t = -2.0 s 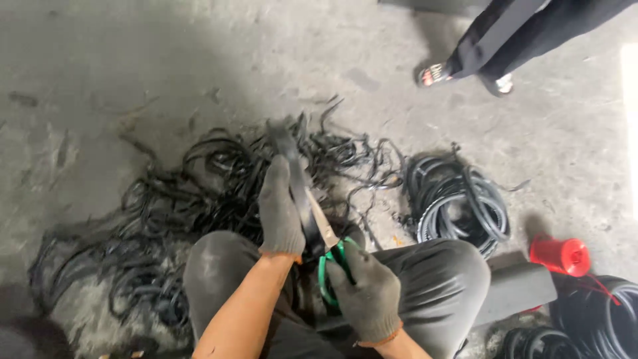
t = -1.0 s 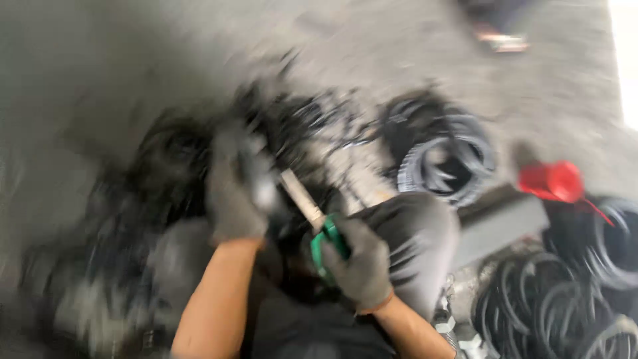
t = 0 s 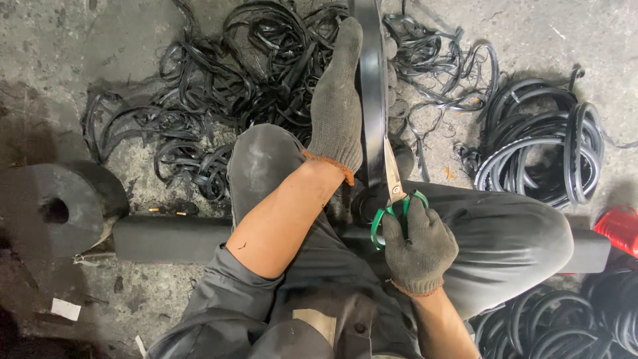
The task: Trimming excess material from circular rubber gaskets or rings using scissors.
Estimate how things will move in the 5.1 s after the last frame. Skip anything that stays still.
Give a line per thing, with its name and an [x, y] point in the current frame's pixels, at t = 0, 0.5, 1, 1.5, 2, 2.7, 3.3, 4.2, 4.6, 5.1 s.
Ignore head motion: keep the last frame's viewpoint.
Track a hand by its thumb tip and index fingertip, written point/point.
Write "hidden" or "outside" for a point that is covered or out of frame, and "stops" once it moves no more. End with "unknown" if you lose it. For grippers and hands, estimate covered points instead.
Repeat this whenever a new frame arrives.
green-handled scissors: [396, 192] [404, 185] [413, 166] [415, 170] [401, 193] [411, 191] [396, 188] [403, 179] [400, 173] [404, 169]
black rubber ring: [371, 95] [380, 94] [382, 90] [374, 93] [384, 98] [382, 99] [369, 95] [380, 92] stops
left hand: [348, 28]/[385, 41] [362, 45]/[398, 56] [374, 55]/[398, 50] [361, 68]/[373, 56] [366, 49]/[386, 42] [364, 50]/[386, 42] [344, 41]/[379, 46] [362, 54]/[371, 31] [361, 47]/[396, 50] [365, 58]/[377, 36]
right hand: [385, 214]/[409, 199] [389, 206]/[413, 200] [402, 189]/[424, 171] [412, 192]/[426, 171] [389, 215]/[413, 196] [404, 208]/[421, 187] [387, 210]/[405, 196] [391, 201]/[413, 186] [386, 196]/[412, 178] [392, 195]/[414, 177]

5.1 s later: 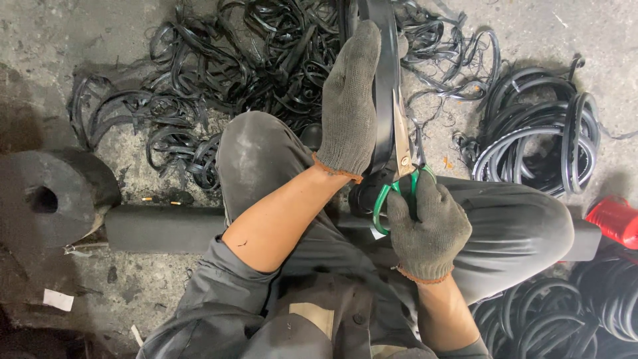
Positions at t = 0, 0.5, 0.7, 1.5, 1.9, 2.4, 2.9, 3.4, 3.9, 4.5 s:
green-handled scissors: [405, 165] [410, 174] [403, 182] [410, 169] [412, 161] [457, 140] [405, 184] [401, 180] [401, 173] [404, 162]
black rubber ring: [384, 87] [380, 86] [375, 88] [387, 85] [387, 86] [395, 97] [391, 85] [387, 88] stops
left hand: [366, 50]/[378, 28] [359, 39]/[390, 39] [353, 31]/[388, 28] [371, 50]/[379, 29] [377, 56]/[387, 39] [393, 71]/[399, 59] [374, 58]/[385, 39] [373, 54]/[383, 33] [372, 54]/[384, 35] [368, 60]/[379, 40]
right hand: [392, 191]/[415, 173] [404, 195]/[417, 179] [398, 203]/[413, 186] [398, 195]/[417, 179] [401, 188]/[419, 170] [450, 164]/[460, 153] [399, 206]/[413, 188] [389, 200]/[410, 193] [388, 197]/[412, 180] [391, 188]/[414, 168]

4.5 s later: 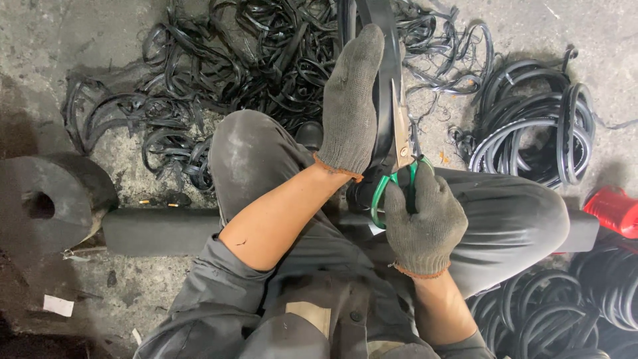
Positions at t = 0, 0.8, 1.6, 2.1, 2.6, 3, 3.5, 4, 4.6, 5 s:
green-handled scissors: [405, 157] [409, 179] [407, 170] [416, 150] [441, 112] [433, 160] [394, 182] [394, 181] [403, 167] [414, 142]
left hand: [368, 52]/[379, 32] [367, 56]/[378, 38] [379, 48]/[395, 39] [390, 47]/[401, 53] [390, 63]/[396, 74] [369, 52]/[393, 59] [358, 34]/[393, 43] [362, 66]/[366, 45] [378, 68]/[379, 41] [378, 57]/[384, 46]
right hand: [391, 183]/[415, 162] [403, 200]/[415, 184] [395, 192]/[420, 176] [404, 177]/[424, 164] [435, 135]/[445, 124] [433, 182]/[444, 163] [387, 204]/[402, 186] [382, 203]/[404, 187] [391, 193]/[413, 173] [400, 166]/[422, 152]

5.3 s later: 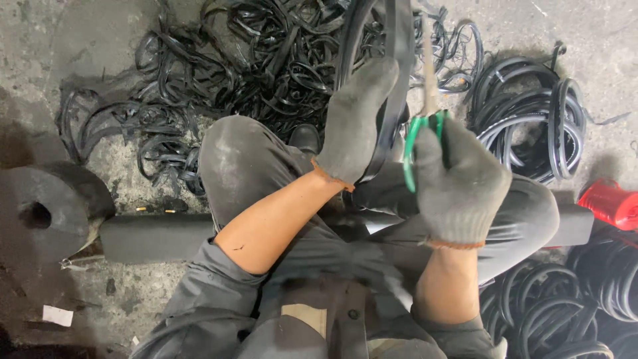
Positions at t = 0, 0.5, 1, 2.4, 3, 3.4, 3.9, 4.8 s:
green-handled scissors: [431, 105] [423, 170] [390, 184] [453, 118] [536, 133] [528, 153] outside [529, 252]
black rubber ring: [380, 78] [388, 82] [373, 96] [377, 77] [358, 90] [363, 80] [430, 60] outside
left hand: [385, 67]/[383, 56] [371, 55]/[381, 40] [356, 36]/[386, 38] [379, 63]/[394, 67] [200, 81]/[266, 98] [278, 74]/[296, 72] [479, 79]/[474, 53] [343, 104]/[336, 89]
right hand: [421, 131]/[434, 123] [417, 194]/[428, 168] [380, 207]/[397, 192] [438, 144]/[443, 133] [526, 162]/[472, 149] [489, 157]/[482, 151] [591, 205]/[614, 211] [518, 252]/[522, 261]

